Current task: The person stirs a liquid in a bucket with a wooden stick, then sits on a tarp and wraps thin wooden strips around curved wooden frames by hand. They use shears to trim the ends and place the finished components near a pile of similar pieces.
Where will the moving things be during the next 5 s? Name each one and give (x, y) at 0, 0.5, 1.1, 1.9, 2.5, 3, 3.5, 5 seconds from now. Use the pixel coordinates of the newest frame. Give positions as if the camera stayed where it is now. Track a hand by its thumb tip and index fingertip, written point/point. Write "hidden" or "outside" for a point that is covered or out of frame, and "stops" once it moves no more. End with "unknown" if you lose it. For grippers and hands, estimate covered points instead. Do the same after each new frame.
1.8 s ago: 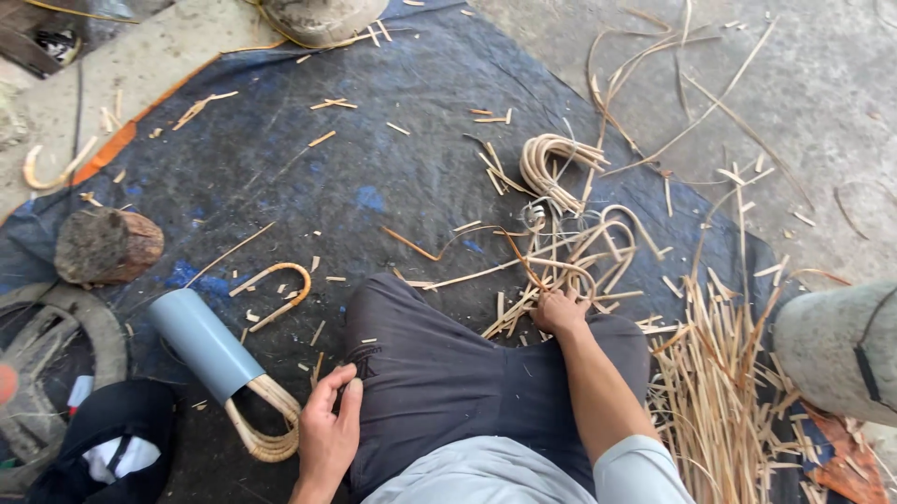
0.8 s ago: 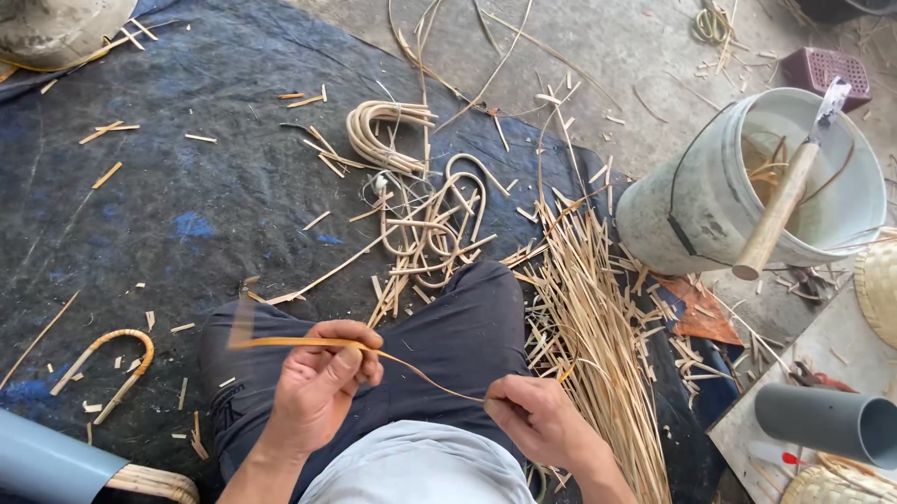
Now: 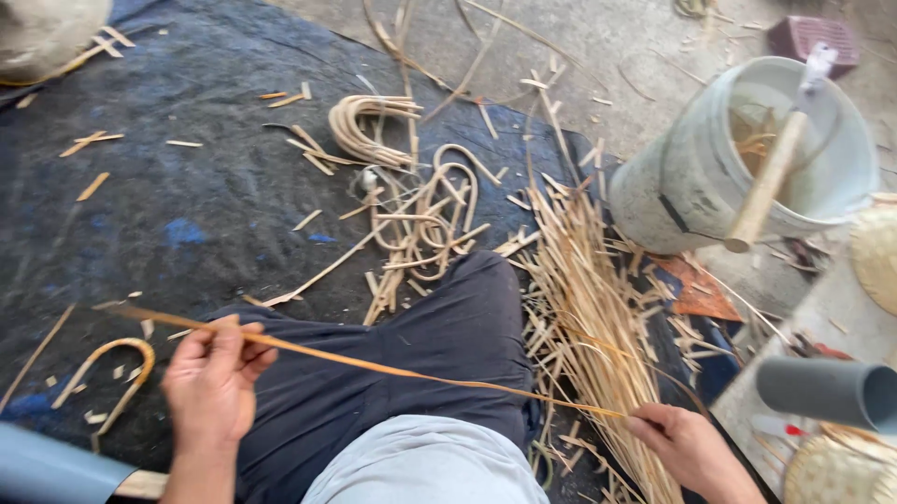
thin orange rattan strip: (428, 378) (459, 384) (432, 325) (574, 234) (510, 376) (546, 294) (539, 387) (566, 379)
U-shaped rattan frame: (440, 235) (440, 235) (440, 235) (435, 237) (362, 369) (379, 476) (390, 412) (391, 431)
left hand: (228, 325)/(234, 322) (390, 348)/(395, 343) (389, 368)/(401, 361) (357, 375)/(365, 366) (369, 351)/(368, 331) (370, 400)/(382, 402) (374, 449)/(355, 419) (379, 444)/(381, 419)
right hand: (632, 428)/(637, 427) (460, 352)/(455, 312) (431, 264)/(424, 275) (432, 240)/(437, 240) (388, 418)/(378, 406) (442, 394)/(442, 379) (439, 394)/(441, 390) (434, 426)/(405, 415)

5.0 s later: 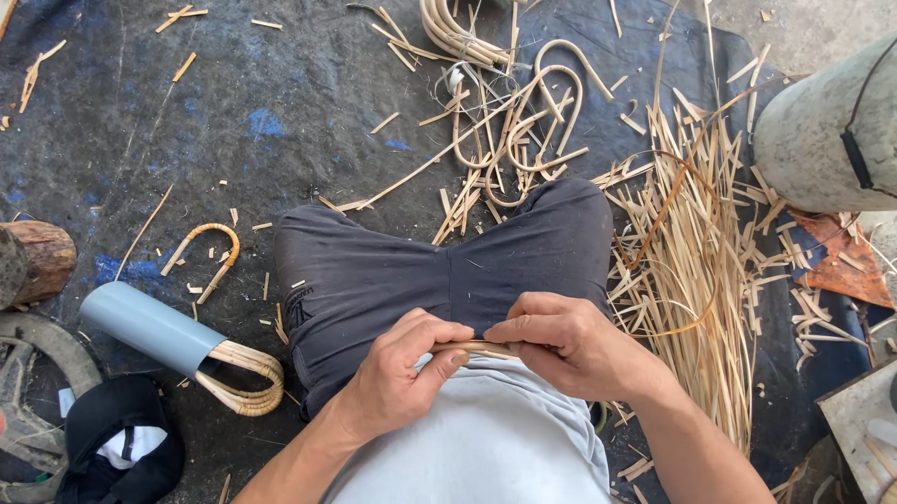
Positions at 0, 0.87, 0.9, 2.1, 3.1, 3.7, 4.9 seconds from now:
thin orange rattan strip: (680, 329) (677, 323) (677, 323) (636, 352) (637, 348) (530, 444) (572, 312)
U-shaped rattan frame: (476, 347) (477, 342) (477, 342) (471, 299) (471, 297) (484, 305) (518, 323)
left hand: (462, 357)/(466, 334) (465, 352)/(465, 328) (465, 352)/(465, 327) (453, 303)/(455, 296) (461, 296)/(463, 296) (473, 305)/(473, 301) (492, 321)/(497, 316)
right hand: (519, 349)/(490, 334) (509, 344)/(485, 332) (509, 345)/(485, 332) (518, 339)/(516, 328) (509, 331)/(490, 308) (488, 347)/(481, 329) (511, 301)/(516, 313)

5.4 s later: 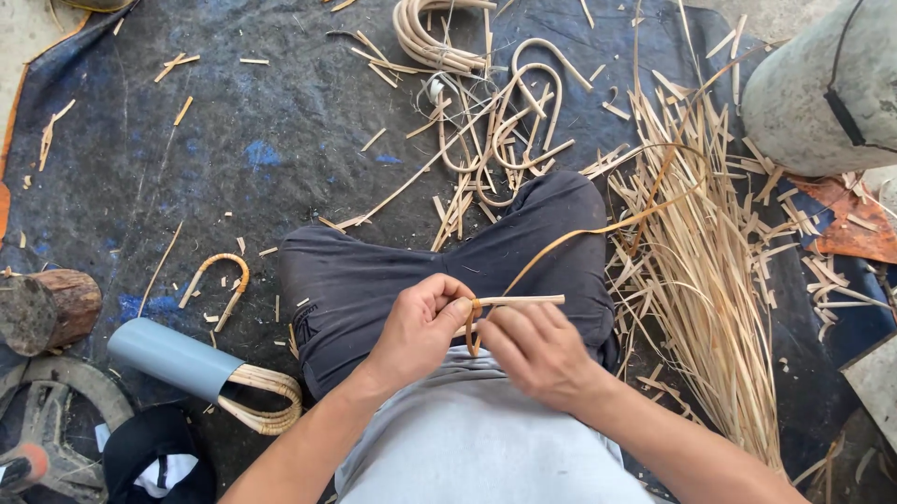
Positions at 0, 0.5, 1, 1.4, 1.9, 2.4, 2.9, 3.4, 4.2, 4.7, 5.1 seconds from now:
thin orange rattan strip: (568, 238) (532, 243) (518, 239) (532, 239) (619, 304) (543, 235) (579, 380) (641, 376) (550, 385) (558, 343) (548, 340)
U-shaped rattan frame: (484, 304) (478, 326) (476, 326) (491, 328) (483, 313) (477, 308) (472, 307) (479, 306) (475, 328) (493, 328) (492, 311)
left hand: (467, 301)/(474, 304) (474, 324)/(478, 319) (461, 333)/(460, 332) (467, 330)/(471, 323) (460, 317)/(467, 310) (460, 311)/(466, 306) (450, 307)/(458, 301) (461, 312)/(469, 307) (469, 344)/(464, 333) (475, 329)/(481, 316) (469, 313)/(478, 308)
right hand: (497, 342)/(488, 317) (491, 318)/(489, 307) (464, 299)/(470, 318) (473, 300)/(474, 320) (664, 296)/(675, 282) (471, 366)/(475, 338) (688, 416)/(694, 401) (494, 353)/(476, 325) (479, 305)/(481, 314) (489, 311)/(492, 323) (599, 352)/(596, 350)

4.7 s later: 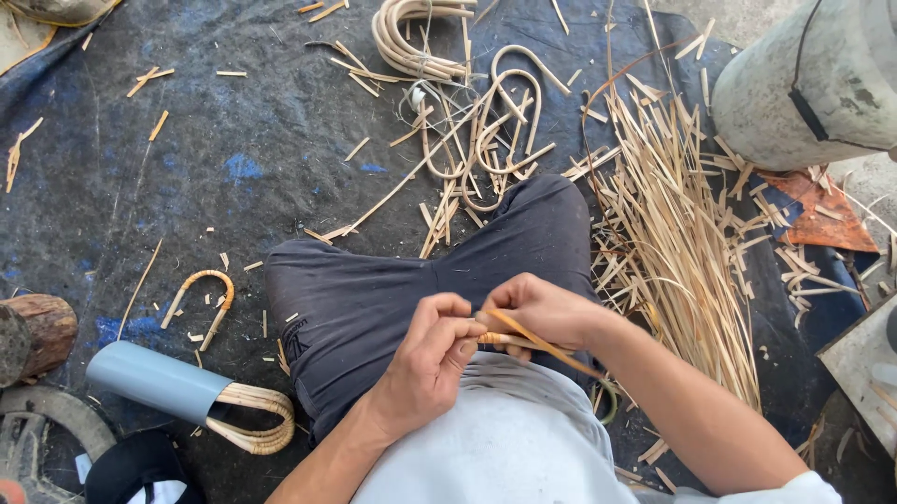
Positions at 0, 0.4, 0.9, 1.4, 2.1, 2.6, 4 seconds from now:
thin orange rattan strip: (554, 351) (542, 349) (605, 344) (629, 333) (550, 278) (491, 403) (555, 324)
U-shaped rattan frame: (491, 339) (487, 322) (486, 317) (487, 315) (485, 310) (487, 312) (489, 333)
left hand: (472, 339)/(479, 327) (464, 324)/(473, 319) (467, 323)/(474, 317) (463, 321)/(471, 313) (462, 318)/(469, 311) (466, 321)/(473, 314) (461, 339)/(469, 335)
right hand: (483, 322)/(487, 334) (590, 359)/(587, 358) (480, 343)/(483, 338) (501, 350)/(497, 335) (482, 357)/(480, 330) (499, 359)/(478, 329) (550, 315)/(537, 332)

